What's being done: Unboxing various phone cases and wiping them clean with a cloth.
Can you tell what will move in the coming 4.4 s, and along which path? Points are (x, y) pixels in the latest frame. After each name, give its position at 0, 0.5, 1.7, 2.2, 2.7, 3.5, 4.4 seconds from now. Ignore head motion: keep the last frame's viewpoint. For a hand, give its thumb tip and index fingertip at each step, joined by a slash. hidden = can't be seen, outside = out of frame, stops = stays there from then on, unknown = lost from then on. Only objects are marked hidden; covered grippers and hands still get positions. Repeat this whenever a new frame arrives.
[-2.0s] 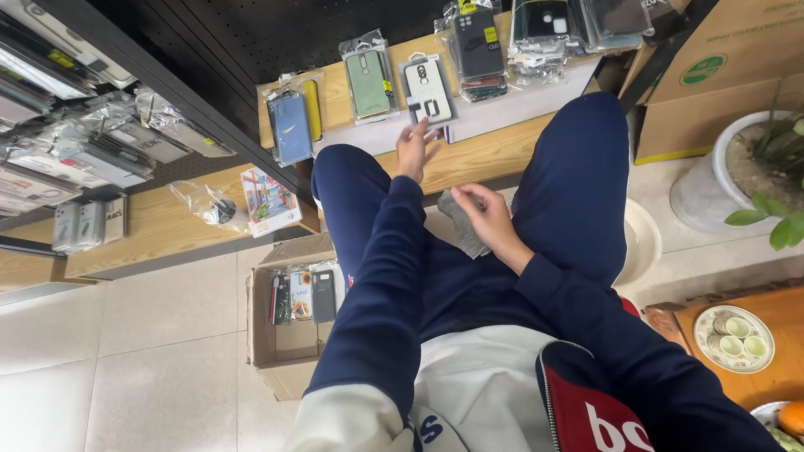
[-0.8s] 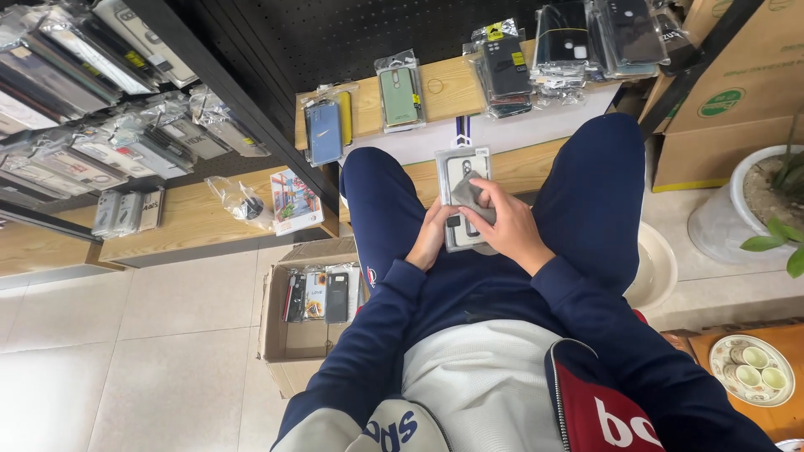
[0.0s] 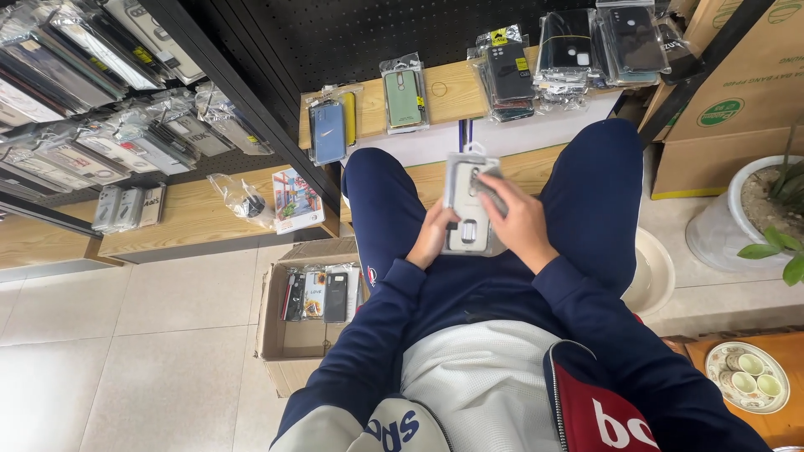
grey cleaning cloth: (491, 196) (496, 194) (501, 194) (493, 208) (495, 212) (505, 198) (504, 200)
left hand: (458, 217)/(463, 193) (454, 219)/(458, 195) (460, 217)/(466, 198) (455, 194)/(476, 201) (461, 189)/(489, 208) (465, 192)/(496, 212) (474, 199)/(491, 221)

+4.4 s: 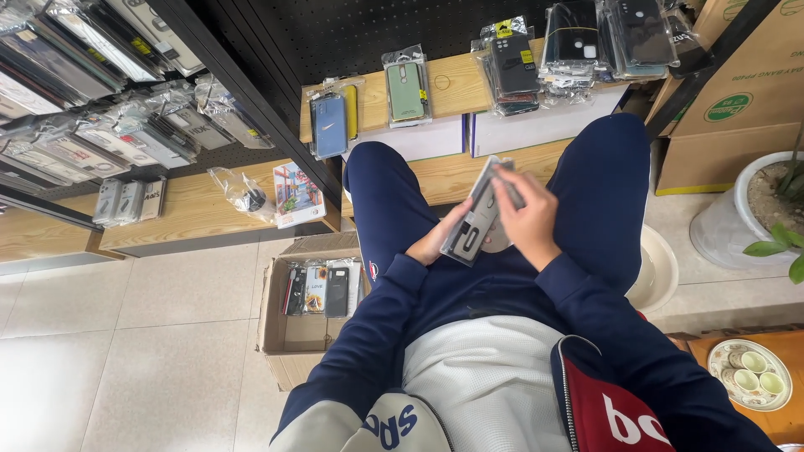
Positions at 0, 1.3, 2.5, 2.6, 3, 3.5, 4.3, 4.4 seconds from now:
white phone case in clear box: (475, 213) (445, 189) (446, 189) (438, 186) (465, 200) (466, 202) (458, 199) (466, 206)
grey cleaning cloth: (507, 195) (453, 221) (469, 206) (464, 209) (505, 198) (515, 187) (475, 223) (488, 214)
left hand: (477, 193)/(494, 216) (418, 172)/(461, 174) (418, 173)/(460, 174) (409, 172)/(449, 169) (438, 179)/(472, 183) (443, 174)/(483, 181) (449, 179)/(477, 183) (463, 191)/(480, 197)
right hand: (496, 179)/(494, 170) (447, 226)/(435, 222) (458, 211)/(447, 205) (456, 217)/(447, 210) (489, 181)/(489, 175) (508, 170)/(506, 168) (462, 204)/(456, 197) (480, 188)/(479, 183)

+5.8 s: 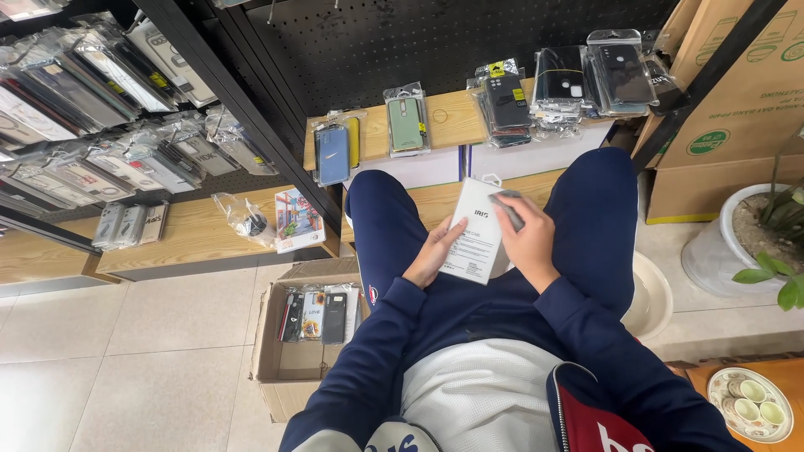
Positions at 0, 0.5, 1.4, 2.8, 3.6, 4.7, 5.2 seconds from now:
white phone case in clear box: (475, 231) (460, 215) (469, 228) (453, 218) (464, 222) (440, 209) (476, 242)
grey cleaning cloth: (507, 216) (479, 234) (477, 231) (461, 243) (495, 228) (485, 256) (498, 236)
left hand: (468, 220)/(472, 212) (447, 209)/(447, 201) (451, 215)/(479, 228) (429, 204)/(460, 206) (435, 205)/(467, 211) (410, 204)/(440, 198) (477, 222)/(485, 215)
right hand: (497, 205)/(497, 198) (472, 232)/(464, 226) (460, 236)/(458, 231) (453, 244)/(445, 239) (483, 215)/(486, 210) (462, 228)/(463, 224) (493, 207)/(497, 202)

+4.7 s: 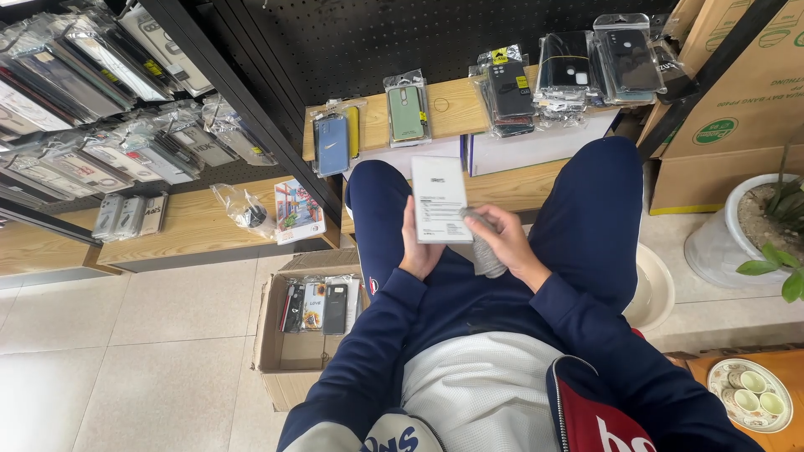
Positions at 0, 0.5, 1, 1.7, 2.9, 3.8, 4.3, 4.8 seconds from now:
white phone case in clear box: (441, 200) (477, 233) (460, 220) (446, 212) (358, 131) (334, 142) stops
grey cleaning cloth: (486, 247) (499, 227) (485, 235) (485, 253) (495, 242) stops
left hand: (411, 195)/(441, 189) (478, 213)/(487, 206) (447, 203)/(462, 194) (442, 197)/(434, 176) (351, 159)/(357, 165) (332, 168)/(338, 176) (350, 169)/(351, 180) (394, 145)/(391, 147)
right hand: (463, 219)/(464, 215) (494, 197)/(498, 193) (469, 217)/(463, 210) (467, 223)/(468, 226) (485, 205)/(486, 200) (486, 209)/(483, 202) (481, 209)/(480, 204) (479, 212)/(479, 205)

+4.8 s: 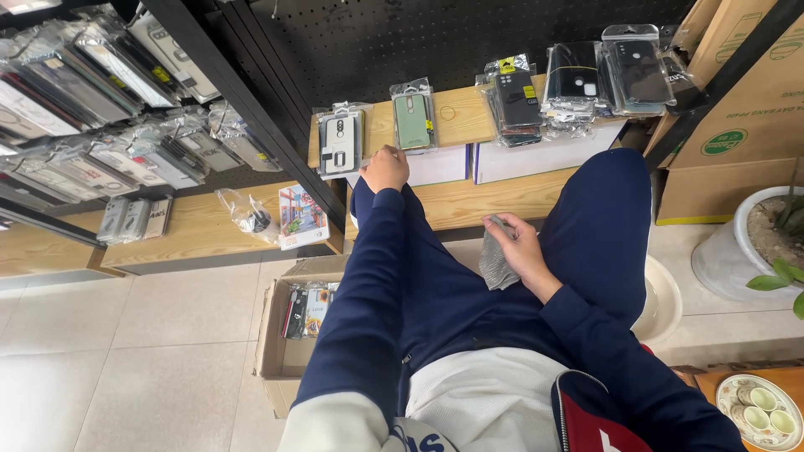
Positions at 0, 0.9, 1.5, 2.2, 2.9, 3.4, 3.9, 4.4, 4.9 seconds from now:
grey cleaning cloth: (498, 255) (495, 257) (496, 257) (495, 257) (496, 257) (495, 258) (496, 257) (506, 234) (498, 245)
green phone case in plastic bag: (412, 119) (412, 118) (418, 117) (419, 123) (422, 121) (432, 128) (441, 127) (459, 170) (485, 215)
left hand: (399, 153)/(396, 155) (396, 144)/(393, 145) (416, 147)/(402, 148) (406, 147)/(403, 154) (408, 147)/(401, 152) (423, 148)/(409, 155) (441, 153)/(438, 155) (452, 196)/(445, 171) (465, 237)/(470, 204)
right hand: (485, 223)/(485, 215) (483, 223)/(482, 216) (482, 223)/(481, 217) (482, 223)/(481, 217) (482, 223)/(483, 216) (482, 224)/(482, 217) (483, 223)/(482, 216) (503, 213)/(509, 209) (489, 222)/(487, 213)

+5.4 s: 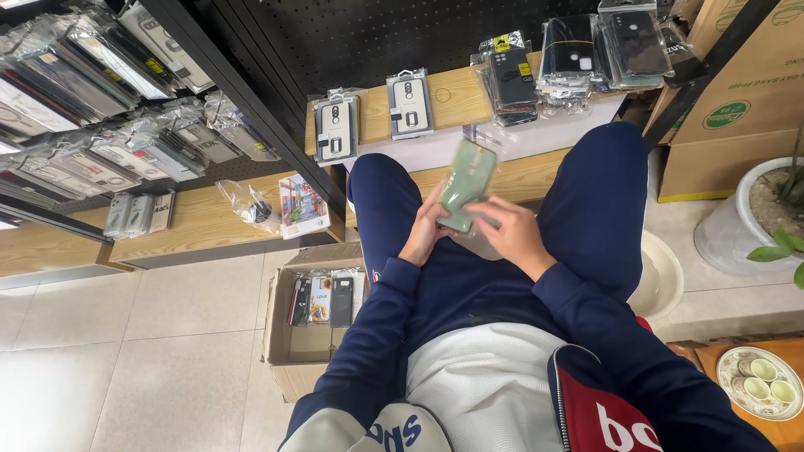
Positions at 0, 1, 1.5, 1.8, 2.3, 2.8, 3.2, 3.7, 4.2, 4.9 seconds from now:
grey cleaning cloth: (484, 229) (505, 207) (508, 209) (494, 218) (479, 228) (483, 226) (515, 199) (519, 199) (468, 231) (525, 199)
green phone case in plastic bag: (466, 185) (483, 192) (479, 201) (480, 202) (483, 196) (476, 195) (476, 199) (469, 194) (457, 194) (484, 204)
left hand: (450, 212)/(449, 180) (469, 223)/(470, 184) (480, 229)/(482, 208) (469, 233)/(473, 217) (467, 230)/(474, 216) (467, 229)/(473, 214) (469, 230)/(477, 219) (470, 224)/(471, 204) (434, 194)/(438, 194) (474, 221)/(482, 209)
right hand: (476, 216)/(464, 208) (489, 192)/(489, 186) (494, 190)/(494, 183) (480, 201)/(476, 194) (461, 219)/(454, 212) (467, 214)/(461, 207) (501, 185)/(504, 178) (504, 183)/(506, 178) (455, 228)/(446, 222) (517, 178)/(521, 173)

